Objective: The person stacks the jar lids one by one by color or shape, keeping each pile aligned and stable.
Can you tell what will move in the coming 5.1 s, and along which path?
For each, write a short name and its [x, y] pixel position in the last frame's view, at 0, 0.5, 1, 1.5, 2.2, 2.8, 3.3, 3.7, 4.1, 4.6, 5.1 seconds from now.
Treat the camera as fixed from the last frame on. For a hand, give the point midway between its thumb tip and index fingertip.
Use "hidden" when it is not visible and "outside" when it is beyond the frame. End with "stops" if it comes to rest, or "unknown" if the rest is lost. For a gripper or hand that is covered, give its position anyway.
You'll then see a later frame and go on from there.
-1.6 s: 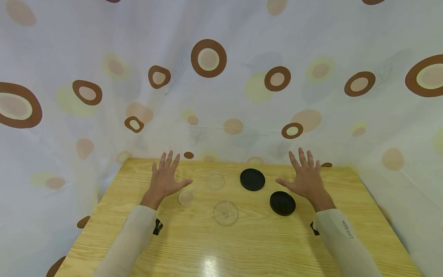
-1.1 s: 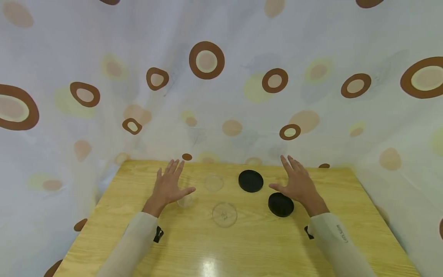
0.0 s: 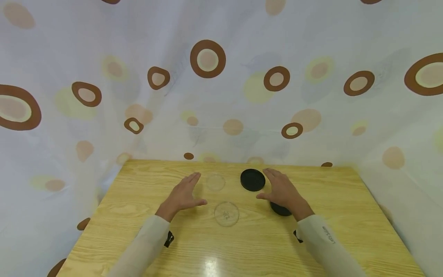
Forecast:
large clear lid with printed mark: [226, 214] [226, 214] [226, 214] [226, 214] [226, 214] [227, 213] [227, 213] [226, 216] [226, 222] [225, 227] [224, 229]
left hand: [209, 185] [212, 190] [215, 195] [218, 201] [223, 207] [225, 209] [225, 210] [225, 212] [225, 216] [224, 221] [224, 224]
right hand: [264, 181] [257, 188] [251, 192] [247, 197] [242, 206] [241, 214] [239, 213] [238, 213] [238, 218] [236, 224] [235, 225]

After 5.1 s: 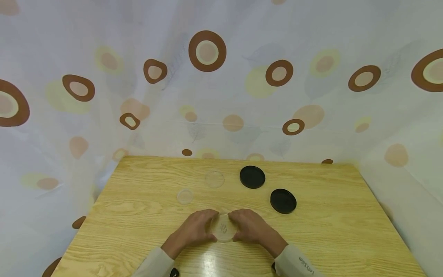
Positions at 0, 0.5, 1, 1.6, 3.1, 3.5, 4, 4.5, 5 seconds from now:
left hand: [223, 223] [221, 221] [218, 214] [215, 203] [212, 182] [212, 179] stops
right hand: [235, 224] [237, 222] [238, 213] [237, 199] [229, 179] [228, 178] [226, 180] stops

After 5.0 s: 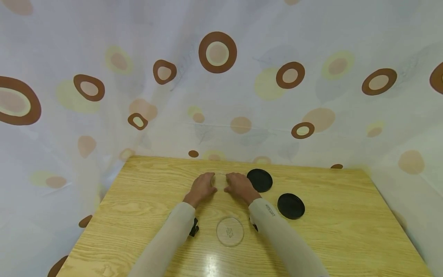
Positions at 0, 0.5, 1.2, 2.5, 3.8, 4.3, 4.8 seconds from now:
medium clear lid: [221, 182] [221, 182] [221, 184] [224, 191] [229, 205] [229, 212] [230, 218]
left hand: [221, 180] [222, 180] [222, 182] [224, 189] [229, 203] [229, 208] [229, 214]
right hand: [231, 186] [231, 182] [232, 182] [233, 189] [240, 203] [240, 208] [240, 214]

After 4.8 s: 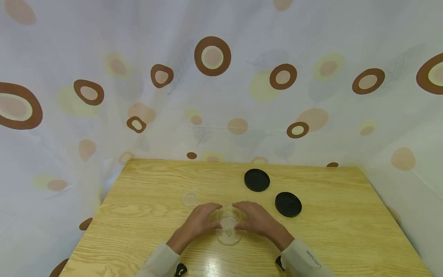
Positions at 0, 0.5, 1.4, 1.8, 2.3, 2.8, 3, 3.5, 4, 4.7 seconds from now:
medium clear lid: [228, 217] [228, 223] [228, 228] stops
left hand: [227, 213] [227, 220] [228, 225] [227, 226] [224, 222] [220, 215] [217, 214] [211, 210] [203, 203] [195, 198]
right hand: [238, 213] [238, 219] [239, 225] [239, 226] [237, 220] [230, 211] [225, 208] [217, 201] [212, 197] [207, 193]

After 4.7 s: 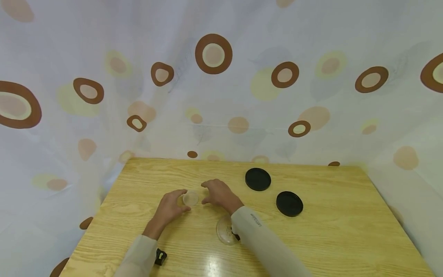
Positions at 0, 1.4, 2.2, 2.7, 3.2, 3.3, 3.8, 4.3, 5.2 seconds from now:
small translucent lid: [190, 199] [190, 198] [192, 199] [195, 200] [199, 201] [200, 201] [204, 201] [212, 205] [222, 211]
left hand: [195, 197] [193, 196] [195, 197] [199, 197] [201, 198] [202, 198] [207, 199] [214, 202] [223, 209]
right hand: [208, 192] [201, 198] [202, 197] [205, 197] [208, 198] [209, 198] [213, 198] [220, 202] [230, 209]

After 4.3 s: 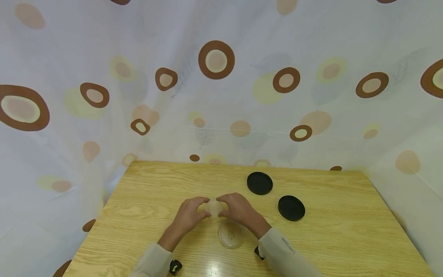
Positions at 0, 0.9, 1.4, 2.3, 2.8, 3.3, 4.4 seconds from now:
small translucent lid: [214, 208] [223, 214] [228, 219] [231, 228] stops
left hand: [215, 205] [225, 212] [229, 216] [232, 224] [233, 226] [232, 228] [235, 224]
right hand: [222, 205] [232, 212] [236, 216] [238, 225] [240, 228] [239, 229] [251, 222]

